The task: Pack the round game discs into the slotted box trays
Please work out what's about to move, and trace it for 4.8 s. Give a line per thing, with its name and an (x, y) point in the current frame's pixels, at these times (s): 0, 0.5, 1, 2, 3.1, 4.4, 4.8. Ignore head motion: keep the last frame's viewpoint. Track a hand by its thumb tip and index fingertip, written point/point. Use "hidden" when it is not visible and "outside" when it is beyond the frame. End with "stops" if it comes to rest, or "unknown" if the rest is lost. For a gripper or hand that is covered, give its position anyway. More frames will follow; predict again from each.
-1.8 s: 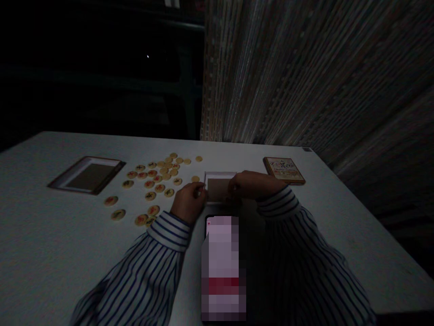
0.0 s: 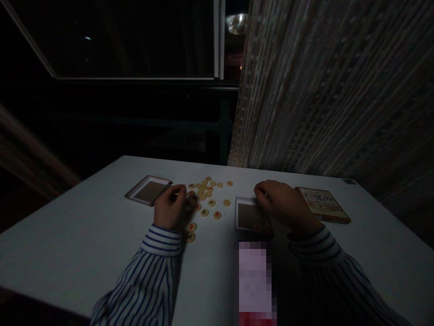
round wooden game disc with red character: (197, 207) (197, 207) (197, 207) (198, 207) (199, 200) (203, 201) (204, 200)
left hand: (185, 189)/(185, 187) (180, 192)/(182, 189) (178, 194)/(181, 188) (180, 194)/(183, 190) (194, 195)/(199, 194) (205, 199)/(205, 197) (206, 201)/(207, 193)
right hand: (258, 192)/(256, 194) (246, 194)/(244, 193) (208, 205)/(208, 201) (196, 210)/(201, 206) (197, 204)/(196, 199) (223, 199)/(222, 194) (233, 196)/(230, 191)

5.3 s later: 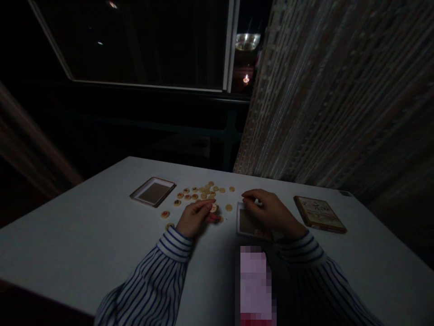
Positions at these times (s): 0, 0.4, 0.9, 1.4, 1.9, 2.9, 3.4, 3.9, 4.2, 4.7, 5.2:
round wooden game disc with red character: (213, 208) (221, 203) (239, 197) (241, 206) (243, 208) (244, 210) (247, 213) (251, 223) (249, 226) (249, 229) hidden
left hand: (215, 204)/(216, 202) (226, 208)/(223, 196) (245, 201)/(240, 190) (245, 211)/(242, 202) (244, 210)/(244, 203) (244, 211)/(242, 208) (239, 212)/(238, 210) (236, 217)/(238, 213) (236, 219)/(239, 216) stops
right hand: (246, 201)/(242, 197) (256, 195)/(250, 192) (261, 195)/(253, 191) (253, 209)/(244, 204) (248, 212)/(242, 207) (246, 215)/(242, 210) (249, 216)/(248, 214) (254, 224)/(255, 226) (252, 227)/(254, 229) (251, 228)/(254, 232) (251, 230)/(253, 232)

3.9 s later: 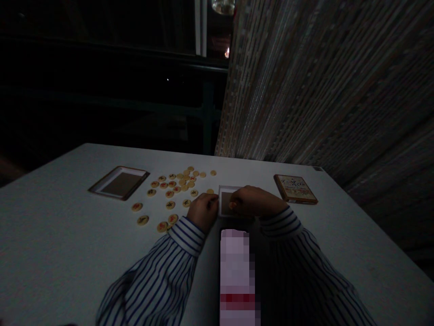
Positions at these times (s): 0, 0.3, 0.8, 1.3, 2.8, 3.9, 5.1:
round wooden game disc with red character: (233, 205) (231, 208) (230, 211) hidden hidden hidden (231, 214)
right hand: (235, 206)/(236, 208) (233, 209)/(235, 210) (232, 210)/(236, 213) (232, 212)/(234, 214) (231, 211)/(232, 214) (241, 202)/(240, 208) (239, 196)/(240, 200)

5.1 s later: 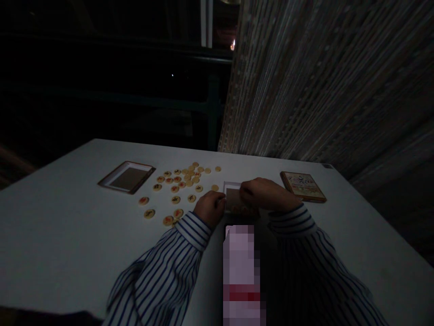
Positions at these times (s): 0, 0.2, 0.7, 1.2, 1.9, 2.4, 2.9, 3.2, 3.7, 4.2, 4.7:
round wooden game disc with red character: (175, 189) (175, 189) (175, 189) (175, 189) hidden hidden hidden hidden (172, 184) (169, 178) (175, 179)
left hand: (224, 200)/(226, 196) (224, 199)/(226, 196) (222, 196)/(224, 192) (213, 184)/(213, 181) (169, 181)/(170, 179) (172, 190)/(174, 183) (175, 191)/(178, 185) (176, 192)/(179, 186) (173, 184)/(178, 180) (174, 180)/(174, 172) (179, 182)/(178, 172)
right hand: (244, 192)/(246, 196) (244, 192)/(244, 195) (244, 190)/(244, 193) (241, 187)/(239, 189) (232, 179)/(228, 176) (208, 181)/(206, 179) (193, 186)/(194, 188) (193, 186)/(195, 189) (198, 185)/(196, 185) (209, 183)/(205, 180) (222, 178)/(218, 174)

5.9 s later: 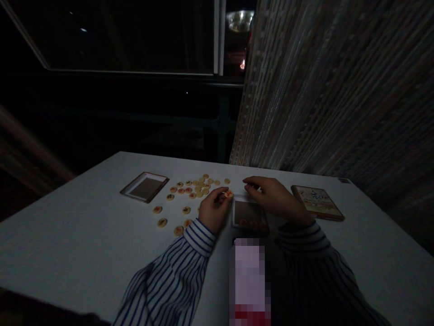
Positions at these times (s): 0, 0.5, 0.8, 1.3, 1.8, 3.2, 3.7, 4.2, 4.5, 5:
round wooden game disc with red character: (229, 195) (233, 202) (232, 202) (234, 203) (236, 203) (236, 200) (236, 200) (234, 202) stops
left hand: (231, 198)/(228, 189) (234, 206)/(234, 197) (232, 206)/(231, 196) (235, 207)/(234, 198) (237, 209)/(236, 199) (239, 207)/(231, 197) (236, 202)/(233, 199) (234, 200)/(233, 198) (238, 203)/(234, 198) (234, 201)/(232, 197)
right hand: (247, 187)/(242, 182) (253, 187)/(248, 182) (249, 193)/(244, 189) (244, 196)/(239, 196) (244, 197)/(240, 201) (242, 199)/(236, 198) (242, 201)/(236, 198) (242, 201)/(237, 201) stops

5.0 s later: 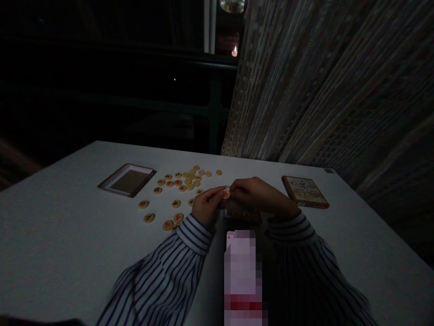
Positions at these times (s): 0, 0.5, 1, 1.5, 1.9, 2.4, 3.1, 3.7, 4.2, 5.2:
round wooden game disc with red character: (226, 195) (227, 194) (228, 193) (228, 194) (227, 197) (228, 198) (231, 204) (228, 210) hidden hidden
left hand: (227, 192)/(226, 188) (229, 194)/(226, 191) (228, 192)/(226, 189) (227, 193)/(225, 192) (227, 194)/(223, 192) (228, 197)/(225, 195) (221, 199)/(222, 196) stops
right hand: (234, 193)/(230, 194) (234, 193)/(230, 194) (234, 193)/(228, 192) (231, 197)/(227, 194) (230, 201)/(226, 196) (229, 202)/(226, 198) (232, 206)/(234, 207) (230, 210)/(233, 212) (231, 210)/(235, 212) (231, 214)/(234, 215)

